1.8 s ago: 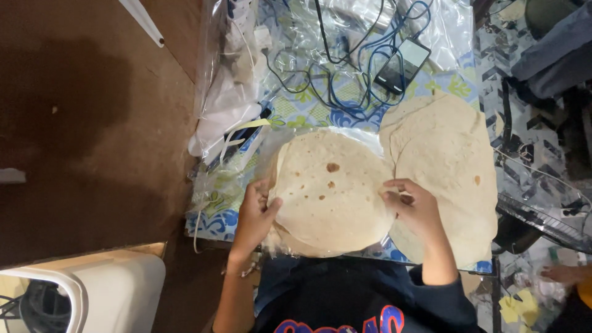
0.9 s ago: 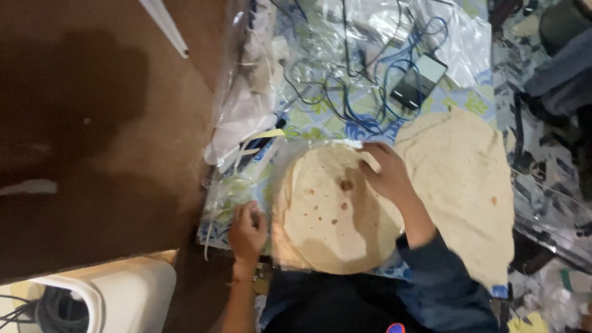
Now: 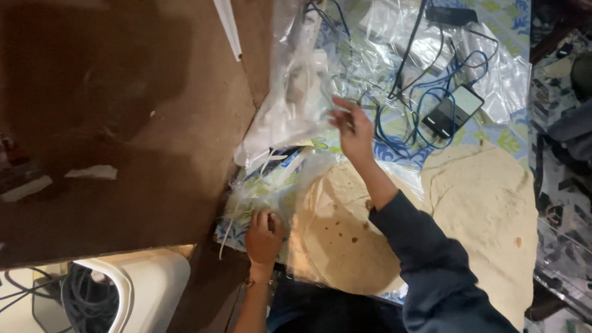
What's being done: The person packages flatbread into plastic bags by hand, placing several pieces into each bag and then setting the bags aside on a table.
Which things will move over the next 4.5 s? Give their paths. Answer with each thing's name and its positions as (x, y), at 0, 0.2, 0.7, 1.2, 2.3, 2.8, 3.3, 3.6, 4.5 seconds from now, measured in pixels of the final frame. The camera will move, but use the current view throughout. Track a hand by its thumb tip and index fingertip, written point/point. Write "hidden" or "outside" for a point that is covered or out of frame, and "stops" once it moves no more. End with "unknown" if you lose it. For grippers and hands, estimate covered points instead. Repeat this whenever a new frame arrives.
clear plastic sheet: hidden hidden (360, 63) (363, 154) (346, 251) (354, 244) (346, 229) stops
left hand: (273, 215)/(272, 213) (273, 216)/(271, 214) (271, 218)/(270, 215) (270, 215)/(268, 212) (280, 230)/(305, 221) (310, 244)/(306, 220) (292, 247)/(285, 237) (289, 257)/(284, 246) (284, 272)/(269, 249)
right hand: (336, 115)/(337, 100) (316, 105)/(317, 92) (386, 56)/(387, 60) (389, 148)/(381, 150) (399, 256)/(401, 244) (420, 232)/(419, 227) (402, 192)/(402, 187) (405, 242)/(418, 220) (407, 269)/(429, 246)

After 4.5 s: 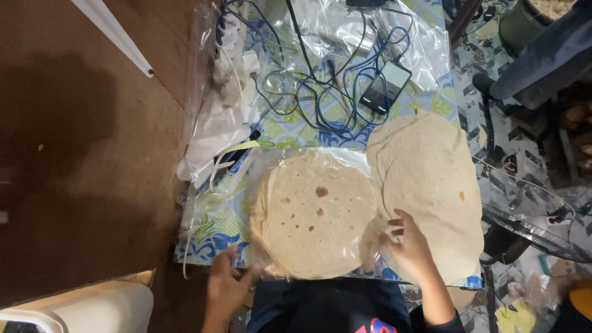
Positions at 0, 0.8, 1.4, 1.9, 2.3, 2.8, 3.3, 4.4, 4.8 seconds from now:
pale round flatbread: (431, 199) (431, 199) (435, 203) (508, 226) outside (321, 214) (323, 218) (328, 214) (318, 214)
left hand: (261, 266)/(244, 248) (252, 215)/(246, 202) (241, 216)/(240, 208) (228, 222)/(229, 215) outside/(347, 286) (276, 220)/(269, 211) (274, 237)/(264, 227) (270, 230)/(260, 218) (242, 212)/(239, 209)
right hand: (378, 235)/(394, 208) (355, 186)/(368, 168) (391, 196)/(398, 186) (529, 228)/(532, 221) (466, 332)/(444, 328) (364, 208)/(374, 186) (376, 211)/(384, 202) (383, 217)/(393, 210) (354, 162)/(358, 154)

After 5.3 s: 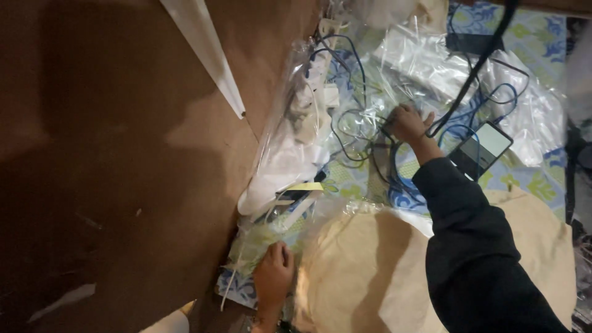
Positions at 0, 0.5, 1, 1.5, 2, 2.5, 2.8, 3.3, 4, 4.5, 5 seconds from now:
clear plastic sheet: (402, 93) (404, 211) outside outside outside (369, 322) (349, 271) (324, 294) (370, 292) (372, 291) (385, 315)
left hand: (285, 249)/(281, 249) (283, 251)/(280, 250) (341, 309)/(340, 291) outside outside (265, 310)/(271, 306) outside (247, 314)/(260, 297) (299, 304)/(298, 297) (300, 308)/(293, 296) (315, 303)/(323, 295)
right hand: (390, 122)/(390, 108) (385, 262)/(385, 251) outside outside outside (498, 289)/(479, 285) (348, 201)/(347, 185) (434, 303)/(392, 272) (433, 242)/(438, 236) (441, 298)/(445, 281) (458, 274)/(456, 269)

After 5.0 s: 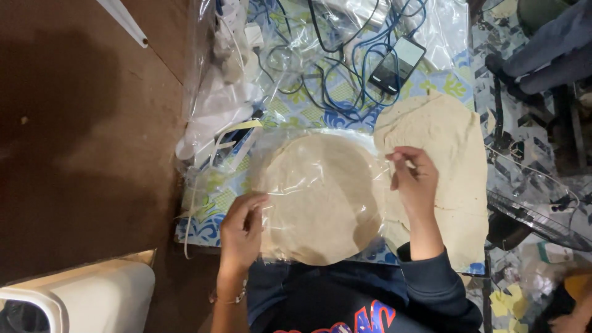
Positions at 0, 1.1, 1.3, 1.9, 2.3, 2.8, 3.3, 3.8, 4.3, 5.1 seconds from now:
pale round flatbread: (438, 155) (438, 155) (438, 155) (439, 156) (435, 155) (547, 193) (382, 259) (325, 195) stops
left hand: (263, 209)/(268, 200) (269, 245)/(267, 230) (270, 222)/(262, 210) (251, 215)/(248, 202) (237, 220)/(239, 213) (257, 218)/(255, 214) (339, 250)/(342, 226) (288, 243)/(297, 234) (294, 253)/(295, 242) (271, 231)/(263, 215)
right hand: (391, 159)/(390, 156) (376, 226)/(393, 196) (378, 203)/(393, 179) (382, 156)/(391, 147) (401, 146)/(409, 137) (590, 188)/(585, 178) (441, 217)/(441, 206) (373, 237)/(368, 232) (365, 239)/(361, 232) (368, 116)/(369, 120)

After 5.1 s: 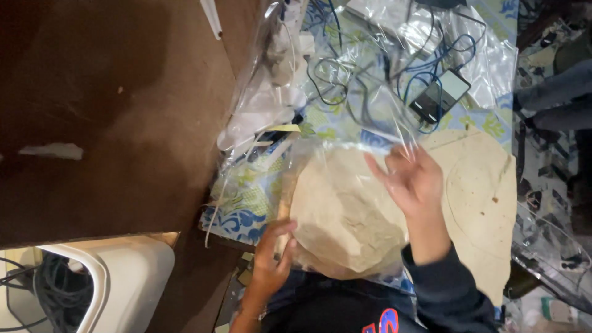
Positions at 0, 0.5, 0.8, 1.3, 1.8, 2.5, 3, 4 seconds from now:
clear plastic sheet: (370, 153) (359, 209) (350, 213) (348, 218) (347, 212) (344, 210) (352, 213) (352, 213)
left hand: (295, 242)/(291, 225) (328, 229)/(320, 212) (310, 237)/(300, 226) (296, 250)/(294, 246) (295, 246)/(293, 240) (295, 262)/(291, 253) (342, 226)/(345, 212) (281, 255)/(258, 214)
right hand: (412, 148)/(413, 152) (415, 203)/(409, 195) (410, 178)/(412, 179) (431, 164)/(425, 159) (369, 202)/(387, 177) (409, 242)/(414, 232) (398, 227)/(417, 203) (445, 199)/(459, 191)

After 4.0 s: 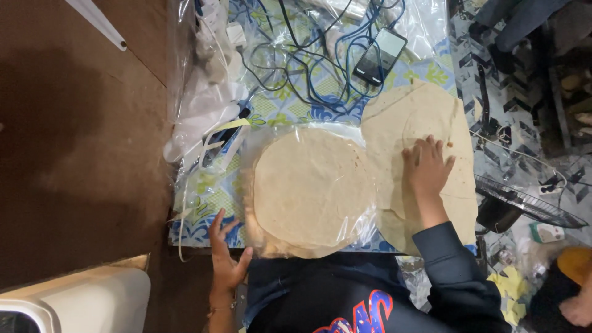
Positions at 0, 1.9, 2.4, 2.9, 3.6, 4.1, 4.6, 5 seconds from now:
flatbread with a few brown spots: (426, 155) hidden (310, 186) stops
clear plastic sheet: hidden hidden hidden hidden hidden hidden (280, 33) (297, 152)
left hand: (254, 247)/(222, 214) (288, 240)/(269, 203) (268, 203)/(257, 191) (272, 212)/(259, 200) (302, 196)/(282, 174) (224, 212)/(206, 204) (220, 213)/(209, 205) (223, 199)/(220, 189)

